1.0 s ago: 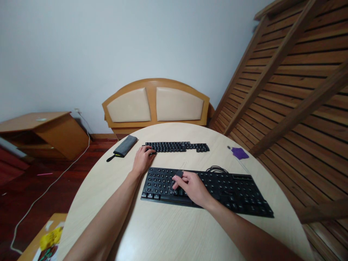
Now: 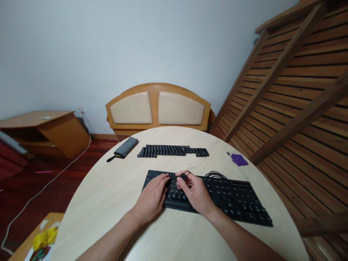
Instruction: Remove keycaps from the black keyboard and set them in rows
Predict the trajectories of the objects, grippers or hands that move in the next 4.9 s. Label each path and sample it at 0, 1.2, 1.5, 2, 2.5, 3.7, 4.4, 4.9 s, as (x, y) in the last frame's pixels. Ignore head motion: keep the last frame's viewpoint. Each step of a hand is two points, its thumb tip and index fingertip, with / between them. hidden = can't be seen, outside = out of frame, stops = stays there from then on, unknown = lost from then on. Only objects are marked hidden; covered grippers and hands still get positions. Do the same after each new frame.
wire keycap puller with dark handle: (184, 178) (181, 182) (181, 181) (179, 186) (179, 190) (180, 179) stops
black keycap: hidden hidden hidden hidden hidden (172, 190) (173, 192) (166, 176)
left hand: (165, 190)/(172, 180) (164, 190)/(169, 186) (164, 190)/(169, 186) (163, 189)/(169, 186) (163, 190)/(169, 186) (171, 194)/(171, 190) (171, 196)/(175, 192) (165, 177)/(168, 174)
right hand: (178, 178)/(176, 176) (176, 182)/(171, 181) (177, 179)/(172, 181) (173, 186)/(169, 187) (171, 189)/(171, 195) (177, 177)/(172, 185) (175, 178)/(174, 190) (176, 178)/(175, 189)

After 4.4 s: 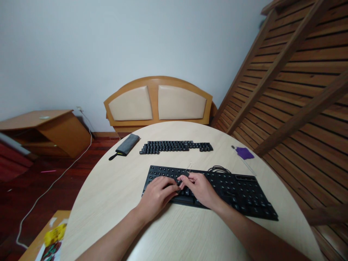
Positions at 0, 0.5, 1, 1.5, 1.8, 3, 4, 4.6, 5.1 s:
wire keycap puller with dark handle: (185, 175) (186, 175) (186, 176) (186, 175) (186, 175) (186, 175) (188, 173) (186, 177) (185, 187)
black keycap: (178, 189) (170, 172) (164, 161) (160, 153) stops
left hand: (177, 193)/(180, 189) (170, 175)/(172, 171) (161, 153)/(162, 152) (160, 154)/(161, 152) (160, 155)/(161, 152) (161, 154)/(161, 152) (171, 173)/(176, 167) (175, 188)/(180, 179) (174, 188)/(179, 182)
right hand: (180, 175)/(179, 187) (181, 174)/(180, 186) (181, 175)/(180, 188) (181, 175)/(180, 188) (181, 175)/(180, 188) (181, 175)/(180, 188) (184, 172)/(179, 173) (181, 178)/(180, 185) (178, 189)/(174, 188)

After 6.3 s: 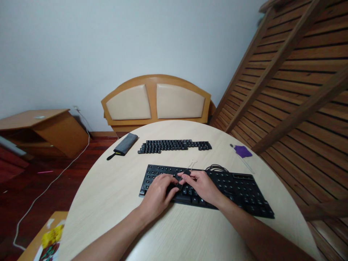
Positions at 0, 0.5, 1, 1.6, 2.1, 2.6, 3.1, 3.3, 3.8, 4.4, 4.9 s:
black keycap: (179, 186) (180, 187) (181, 187) (170, 164) (164, 152) stops
left hand: (177, 189)/(178, 186) (178, 190)/(181, 186) (178, 190)/(183, 185) (170, 173)/(175, 169) (163, 152)/(165, 151) (162, 153)/(163, 151) (161, 153)/(163, 151) (161, 153)/(163, 149) (177, 186)/(177, 170) (173, 190)/(175, 175) (173, 191)/(175, 175)

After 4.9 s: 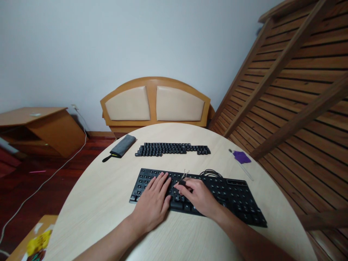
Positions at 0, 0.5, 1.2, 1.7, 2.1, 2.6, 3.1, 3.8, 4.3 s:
wire keycap puller with dark handle: (183, 183) (182, 196) (183, 183) (186, 182) stops
black keycap: hidden hidden (178, 197) (177, 194) (177, 195) (179, 195) (180, 196) (165, 153) (165, 154)
left hand: (170, 196)/(172, 180) (169, 196)/(172, 181) (170, 197)/(172, 180) (174, 198)/(176, 193) (174, 197)/(175, 193) (174, 197)/(180, 194) (175, 198)/(181, 195) (164, 155)/(166, 153) (163, 156)/(165, 154)
right hand: (177, 185)/(177, 193) (174, 197)/(173, 197) (178, 184)/(176, 193) stops

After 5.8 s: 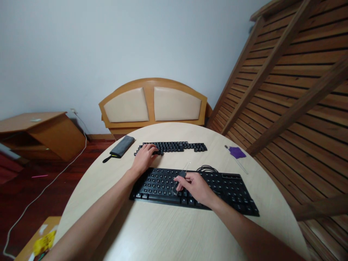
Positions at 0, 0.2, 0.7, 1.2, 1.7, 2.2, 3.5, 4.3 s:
wire keycap puller with dark handle: (182, 175) (183, 174) (182, 178) (181, 180) (180, 188) (181, 178) (183, 175) (183, 176)
left hand: (157, 155)/(159, 152) (168, 174)/(171, 166) (167, 186)/(172, 175) (166, 189)/(173, 177) unknown
right hand: (175, 177)/(175, 187) (178, 174)/(175, 181) (176, 180)/(173, 179) (176, 181)/(173, 182) (174, 191)/(171, 190) (176, 182)/(176, 187) (177, 177)/(176, 182) (176, 177)/(177, 180)

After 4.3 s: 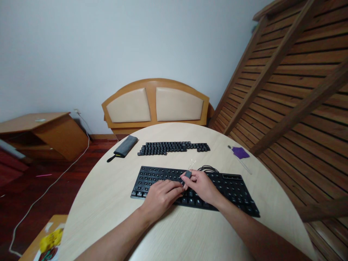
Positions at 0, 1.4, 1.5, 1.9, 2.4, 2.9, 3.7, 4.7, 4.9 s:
wire keycap puller with dark handle: (188, 175) (187, 176) (187, 176) (187, 177) (182, 177) (170, 179) stops
black keycap: (183, 189) (169, 153) stops
left hand: (181, 195)/(184, 190) (169, 155)/(170, 153) (168, 155)/(170, 153) (168, 155)/(170, 152) (178, 174)/(182, 173) (171, 177)/(171, 176) (172, 180)/(175, 183) (175, 182)/(174, 184) (174, 180)/(172, 181)
right hand: (181, 176)/(181, 180) (180, 177)/(180, 180) (180, 177)/(180, 180) (180, 177)/(180, 180) (180, 181)/(185, 193) (185, 210)/(177, 181) (178, 204)/(175, 184) (183, 195)/(182, 193) (182, 196)/(181, 192)

